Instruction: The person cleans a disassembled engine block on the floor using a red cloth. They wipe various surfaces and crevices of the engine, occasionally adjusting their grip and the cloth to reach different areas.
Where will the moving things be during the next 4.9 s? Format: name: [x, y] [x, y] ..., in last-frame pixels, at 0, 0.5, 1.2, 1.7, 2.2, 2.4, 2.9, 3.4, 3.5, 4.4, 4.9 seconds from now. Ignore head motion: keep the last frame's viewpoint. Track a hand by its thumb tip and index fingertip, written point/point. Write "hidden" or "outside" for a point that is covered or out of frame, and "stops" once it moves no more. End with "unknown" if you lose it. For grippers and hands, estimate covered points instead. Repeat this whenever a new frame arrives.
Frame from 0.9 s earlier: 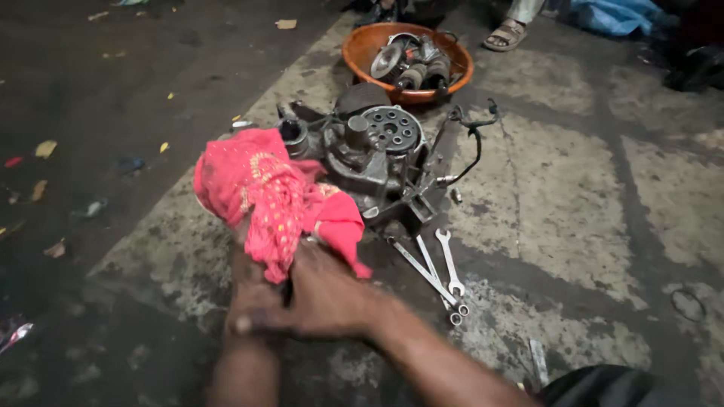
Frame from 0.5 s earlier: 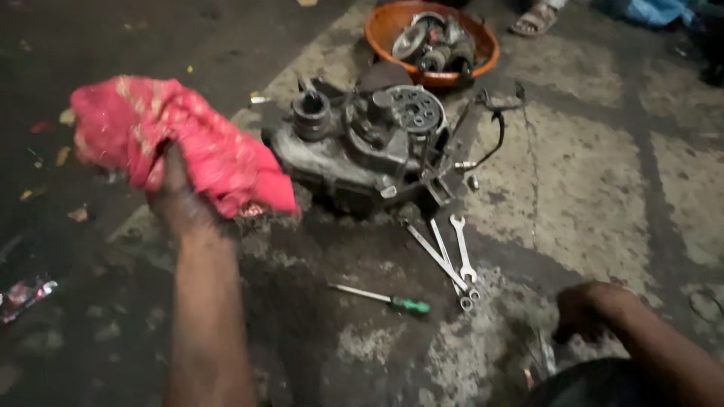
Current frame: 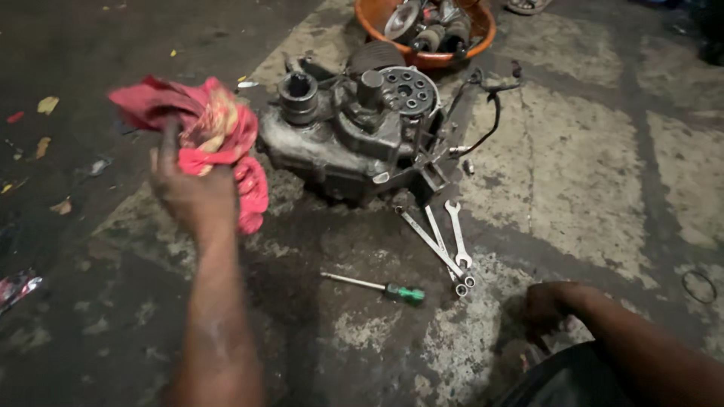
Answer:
red patterned cloth: [209, 136] [316, 235] [458, 304] stops
small silver wrench: hidden hidden [409, 129] [419, 100] [440, 95] [441, 114] [442, 97] [437, 86] [437, 87] [400, 43] hidden
left hand: [223, 152]/[169, 126] [297, 185]/[308, 168] [327, 179]/[321, 150] [325, 185]/[326, 161] [327, 190]/[330, 165] stops
right hand: [497, 322]/[493, 315] [394, 252]/[389, 202] [417, 137]/[405, 125] [409, 110]/[406, 99] [412, 110]/[408, 92] [418, 132]/[415, 110] [416, 114]/[418, 93] [426, 98]/[420, 86] [421, 95]/[422, 86] [392, 76]/[381, 73] [387, 77]/[381, 72]

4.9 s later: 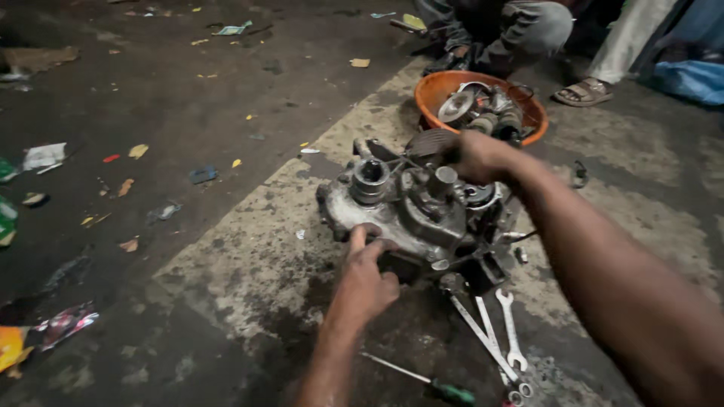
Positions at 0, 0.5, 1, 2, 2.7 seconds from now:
right hand: [447, 169]/[440, 163] [429, 163]/[421, 154] [411, 153]/[400, 156] [402, 167]/[398, 168] [401, 163]/[396, 160]

